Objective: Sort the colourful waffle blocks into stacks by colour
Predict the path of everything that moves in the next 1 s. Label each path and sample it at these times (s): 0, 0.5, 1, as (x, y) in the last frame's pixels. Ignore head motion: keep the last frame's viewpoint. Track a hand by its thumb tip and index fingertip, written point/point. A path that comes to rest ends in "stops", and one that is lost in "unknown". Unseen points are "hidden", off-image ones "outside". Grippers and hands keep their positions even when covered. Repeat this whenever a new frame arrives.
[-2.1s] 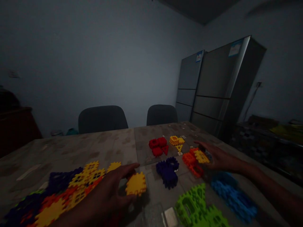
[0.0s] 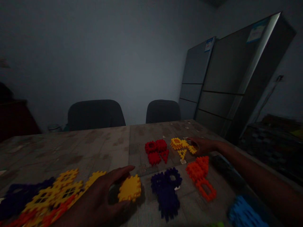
right hand: (196, 156)/(185, 140) (192, 147)/(192, 145) unknown

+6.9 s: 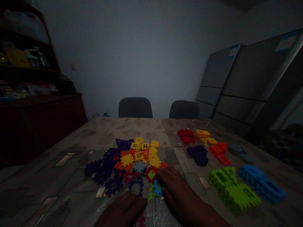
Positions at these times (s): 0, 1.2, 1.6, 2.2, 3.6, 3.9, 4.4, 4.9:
red four-pane window block: (141, 219) (138, 226) outside stops
red arched frame block: (151, 174) (156, 199) (156, 222) (156, 216) (161, 225) stops
red triangle block: (171, 186) (171, 186) (171, 186) (171, 186) (170, 182) (174, 184) (172, 179) (179, 186)
left hand: (143, 226)/(147, 203) (135, 225)/(145, 214) (131, 211)/(139, 210) outside/(144, 200) (126, 214)/(136, 201) (126, 226)/(139, 206) (122, 188)/(130, 180) (127, 182)/(136, 172)
right hand: (165, 189)/(154, 174) (162, 203)/(163, 206) (168, 198)/(163, 197) outside/(151, 213) (172, 188)/(166, 183) (177, 189)/(177, 188) (174, 182)/(174, 181) (185, 193)/(184, 190)

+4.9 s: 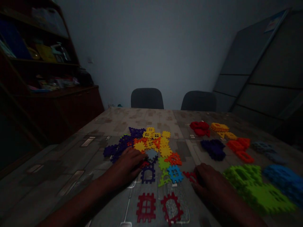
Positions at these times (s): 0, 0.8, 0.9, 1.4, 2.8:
red triangle block: (191, 177) (203, 191) (203, 191) (199, 189) (191, 182)
small red block: (144, 164) (198, 187) (197, 184) (191, 182) hidden
left hand: (140, 166)/(148, 158) (197, 191)/(215, 179) (192, 181)/(207, 181) (143, 202)/(155, 194) (145, 196)/(156, 195)
right hand: (196, 183)/(195, 181) (219, 161)/(209, 154) (218, 166)/(204, 156) (202, 184)/(188, 183) (196, 188)/(198, 189)

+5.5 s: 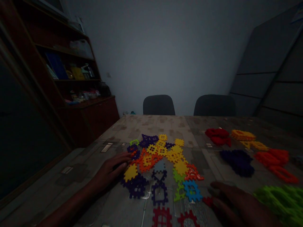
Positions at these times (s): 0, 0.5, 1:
yellow four-pane window block: (152, 149) (152, 154) (147, 155)
left hand: (128, 163)/(133, 160) (155, 169)/(157, 163) (132, 158)/(137, 155)

